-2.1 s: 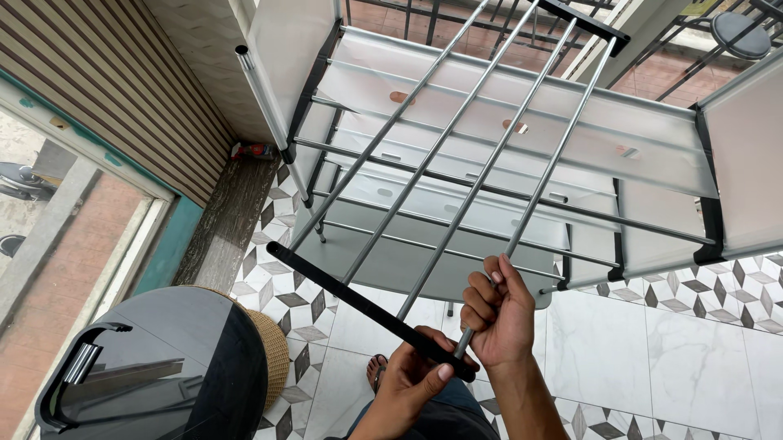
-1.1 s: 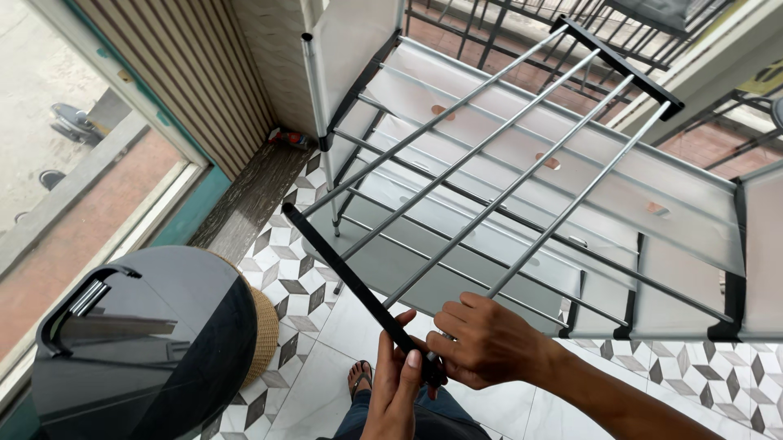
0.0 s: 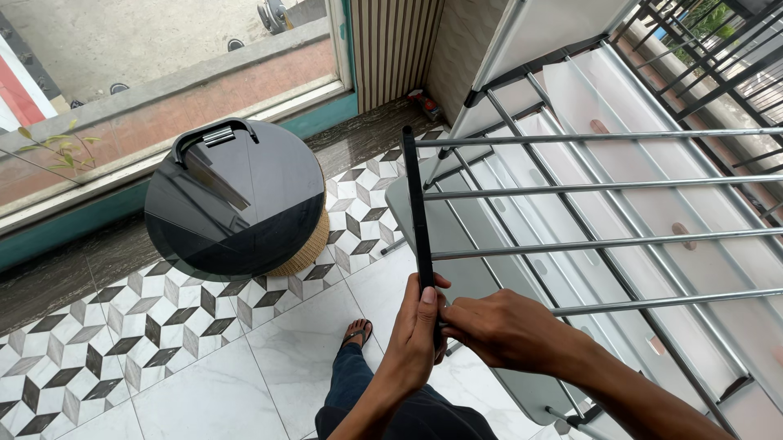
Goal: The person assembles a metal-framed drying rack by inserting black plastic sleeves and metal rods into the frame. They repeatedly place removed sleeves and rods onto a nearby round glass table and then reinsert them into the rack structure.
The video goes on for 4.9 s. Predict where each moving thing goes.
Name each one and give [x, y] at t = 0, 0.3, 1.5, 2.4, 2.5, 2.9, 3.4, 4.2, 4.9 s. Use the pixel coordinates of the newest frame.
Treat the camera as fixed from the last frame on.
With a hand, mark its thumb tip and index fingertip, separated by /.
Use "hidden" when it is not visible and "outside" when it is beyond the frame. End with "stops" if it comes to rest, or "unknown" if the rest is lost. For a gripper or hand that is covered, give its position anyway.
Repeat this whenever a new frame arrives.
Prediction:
rack shelf with four metal rods and black end bars: [624, 210] [623, 208] [630, 216] [631, 220] [629, 222] [625, 217] [626, 231] [624, 264] [617, 252]
left hand: [428, 288]/[448, 290] [426, 288]/[448, 289] [422, 289]/[446, 291] [423, 292]/[451, 291] [423, 290]/[450, 290] [418, 290]/[446, 288] [418, 291]/[445, 293] [422, 277]/[440, 297] [423, 270]/[441, 292]
right hand: [447, 337]/[454, 326] [449, 333]/[454, 321] [443, 337]/[443, 323] [445, 346]/[441, 323] [441, 346]/[439, 328] [441, 335]/[439, 320] [435, 348]/[438, 331] [444, 322]/[443, 303] [446, 309]/[455, 302]

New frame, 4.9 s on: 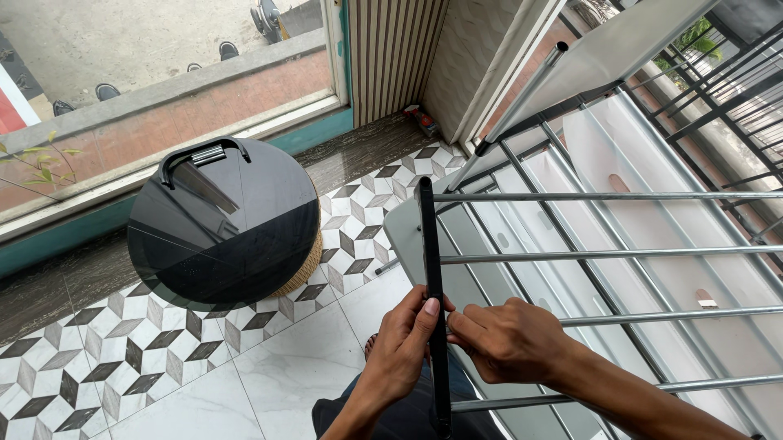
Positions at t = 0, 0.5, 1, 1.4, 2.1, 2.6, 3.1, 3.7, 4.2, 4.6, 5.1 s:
rack shelf with four metal rods and black end bars: [624, 284] [631, 310] [625, 323] [624, 317] [624, 324] [627, 320] [626, 324] [620, 320] [620, 322] [620, 328] [619, 328]
left hand: [432, 295]/[448, 317] [433, 304]/[448, 314] [430, 286]/[424, 250] [429, 287]/[424, 249] [431, 290]/[429, 257] [431, 293]/[426, 257] [419, 243]/[409, 214] [426, 245]/[426, 213] stops
right hand: [452, 334]/[461, 327] [471, 299]/[478, 280] [450, 303]/[446, 290] [451, 296]/[457, 290] [450, 306]/[444, 293] [450, 303]/[450, 292] [455, 246]/[452, 223] [442, 248]/[442, 236] [442, 247]/[446, 239] [443, 251]/[438, 240] [443, 250]/[440, 235]

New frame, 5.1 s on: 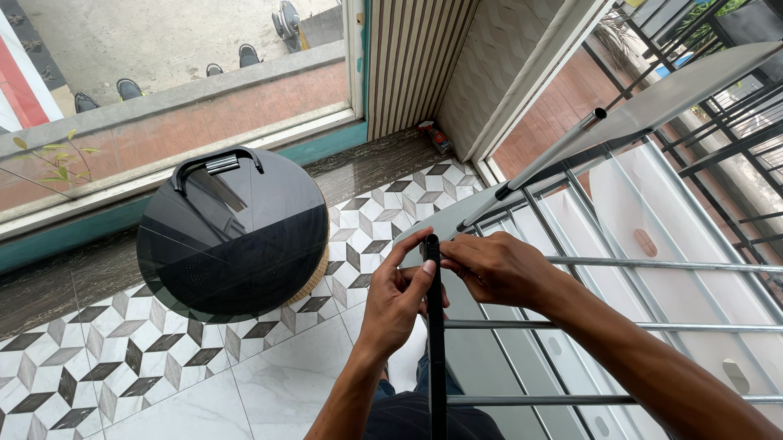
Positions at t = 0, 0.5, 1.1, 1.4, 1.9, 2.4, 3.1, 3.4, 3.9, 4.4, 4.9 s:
rack shelf with four metal rods and black end bars: [630, 358] [628, 359] [633, 366] [635, 364] [638, 370] [639, 373] [633, 374] [623, 370] [621, 366] stops
left hand: [431, 263]/[433, 231] [430, 259]/[430, 227] [436, 322]/[423, 280] [438, 322]/[424, 278] [435, 320]/[428, 280] [438, 321]/[431, 279] [434, 315]/[426, 274] [434, 311]/[426, 272] [420, 341]/[418, 293] [420, 351]/[416, 299] [420, 349]/[418, 300]
right hand: [449, 267]/[447, 251] [462, 284]/[459, 255] [451, 339]/[447, 322] [453, 335]/[454, 321] [452, 339]/[453, 324] [452, 336]/[449, 321] [445, 333]/[449, 319] [458, 388]/[460, 358] [445, 404]/[441, 378] [440, 385]/[449, 370] [441, 378]/[460, 376]

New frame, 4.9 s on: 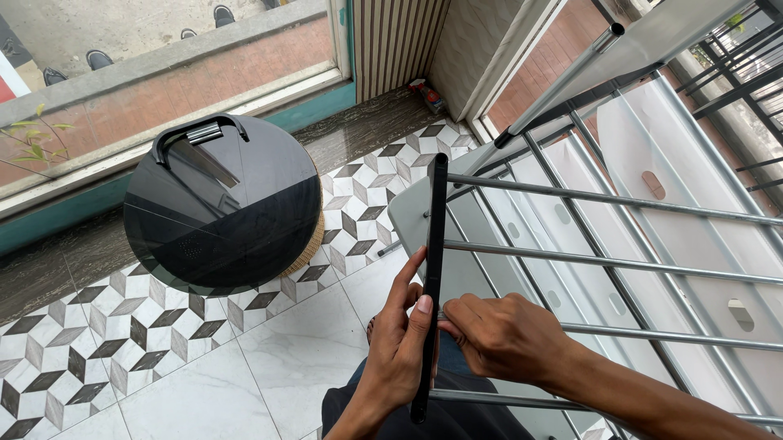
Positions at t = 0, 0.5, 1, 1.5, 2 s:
right hand: [445, 327]/[465, 324] [448, 332]/[459, 317] [446, 323]/[451, 310] [444, 325]/[462, 323] [445, 335]/[445, 310]

